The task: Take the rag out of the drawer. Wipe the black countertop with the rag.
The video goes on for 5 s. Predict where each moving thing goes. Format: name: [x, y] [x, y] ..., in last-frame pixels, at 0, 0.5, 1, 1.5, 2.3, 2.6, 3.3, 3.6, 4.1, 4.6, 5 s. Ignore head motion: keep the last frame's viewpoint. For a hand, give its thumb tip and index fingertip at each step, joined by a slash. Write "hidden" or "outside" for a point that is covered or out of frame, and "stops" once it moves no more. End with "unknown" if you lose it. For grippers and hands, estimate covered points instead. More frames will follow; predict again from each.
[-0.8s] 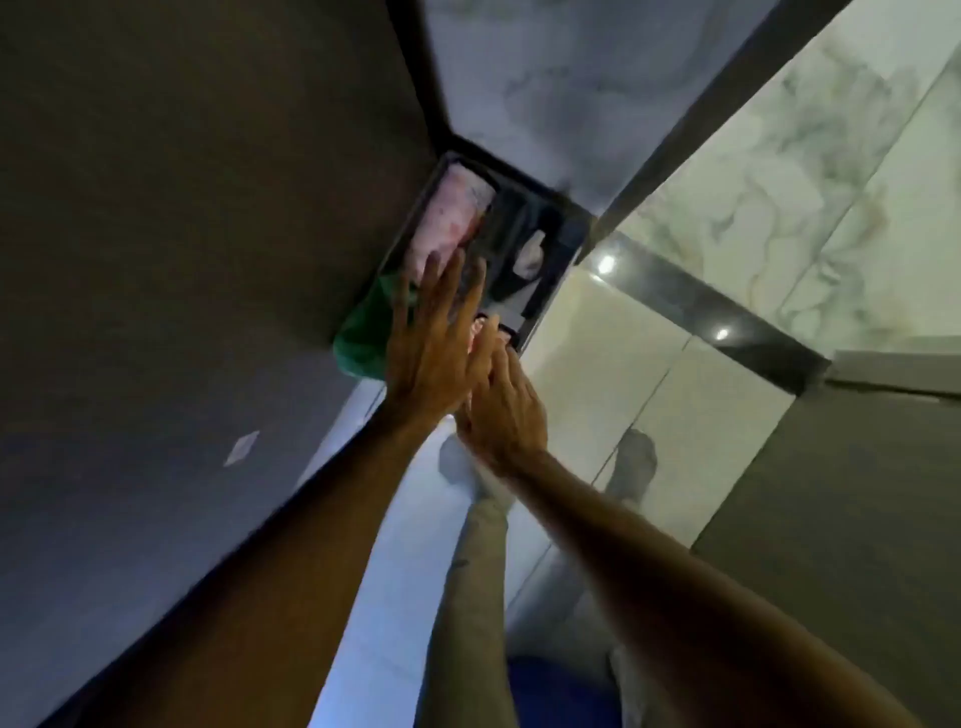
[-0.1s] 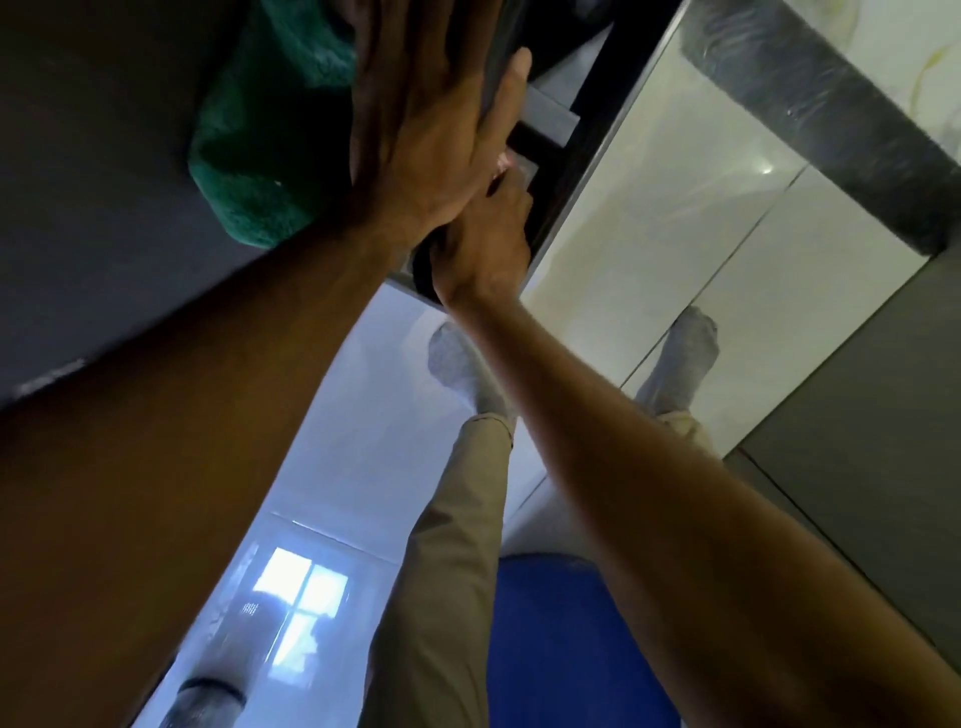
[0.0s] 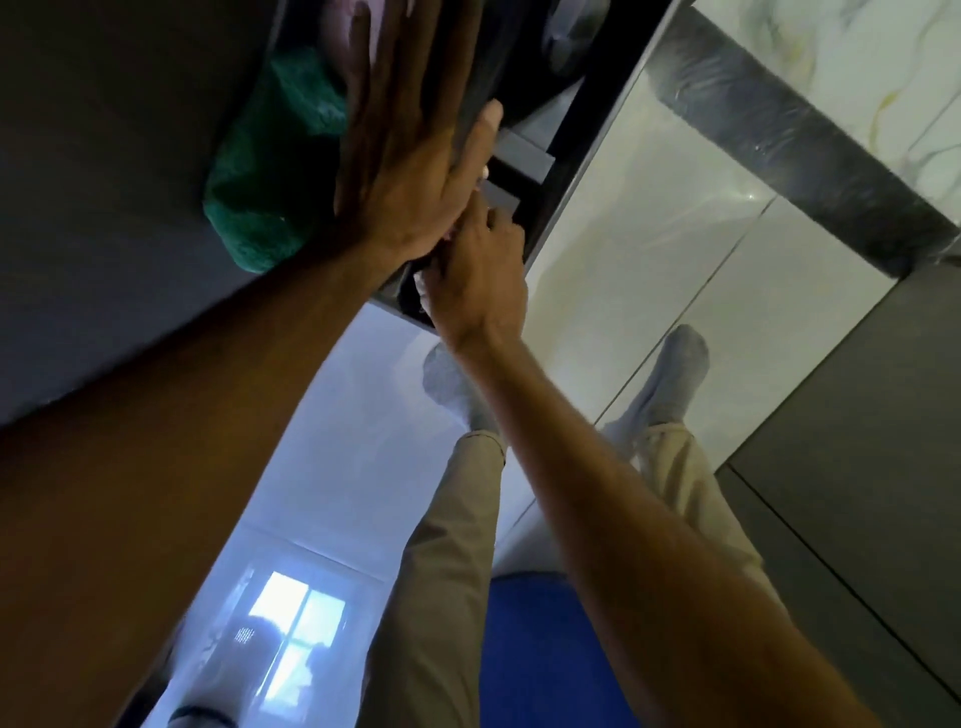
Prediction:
red and white checked rag: [789, 126] [931, 110] [902, 150] [732, 134] [719, 49] [706, 144] [733, 55] [721, 187] [792, 192] [837, 194] [878, 201]

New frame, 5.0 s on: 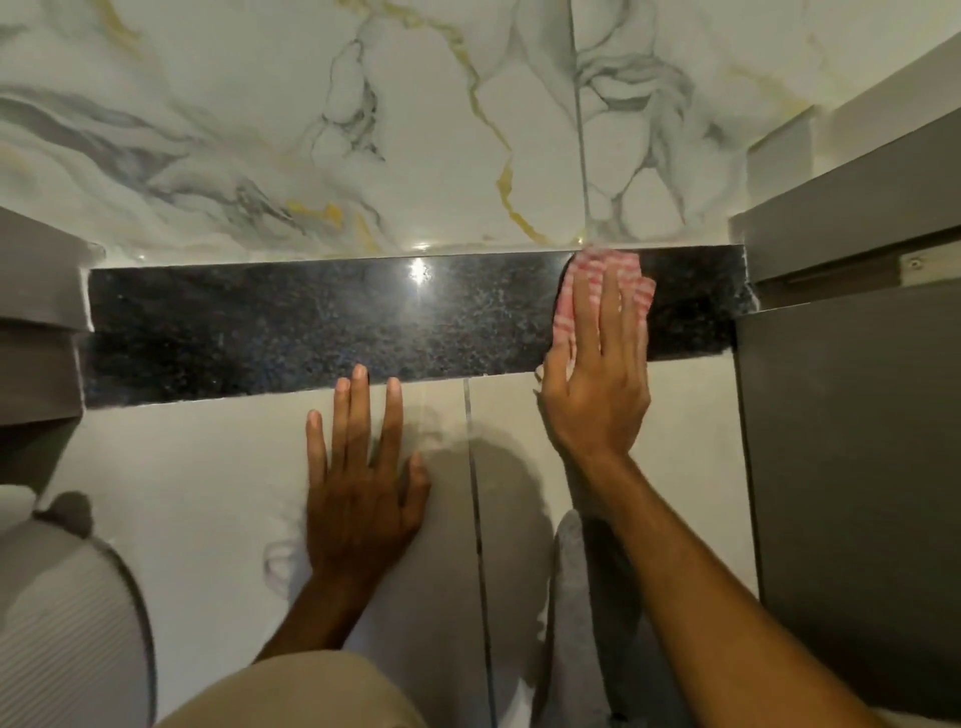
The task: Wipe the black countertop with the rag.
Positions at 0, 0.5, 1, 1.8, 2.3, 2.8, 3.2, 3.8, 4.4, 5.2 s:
red and white checked rag: [601, 297] [584, 252] [394, 288] [278, 317] [235, 296] [256, 276] [243, 387] [287, 281] [278, 278] [671, 309]
left hand: [412, 449]/[385, 379] [412, 446]/[386, 378] [362, 446]/[314, 390] [212, 505]/[159, 455] [225, 503]/[157, 461] [233, 500]/[163, 456] [228, 502]/[163, 457] [235, 501]/[178, 455] [256, 493]/[188, 446] [395, 458]/[353, 390]
right hand: [571, 332]/[611, 276] [554, 281]/[583, 224] [381, 354]/[375, 282] [266, 377]/[247, 296] [208, 355]/[201, 274] [225, 335]/[217, 253] [267, 455]/[218, 392] [259, 342]/[253, 255] [262, 339]/[259, 257] [619, 316]/[686, 282]

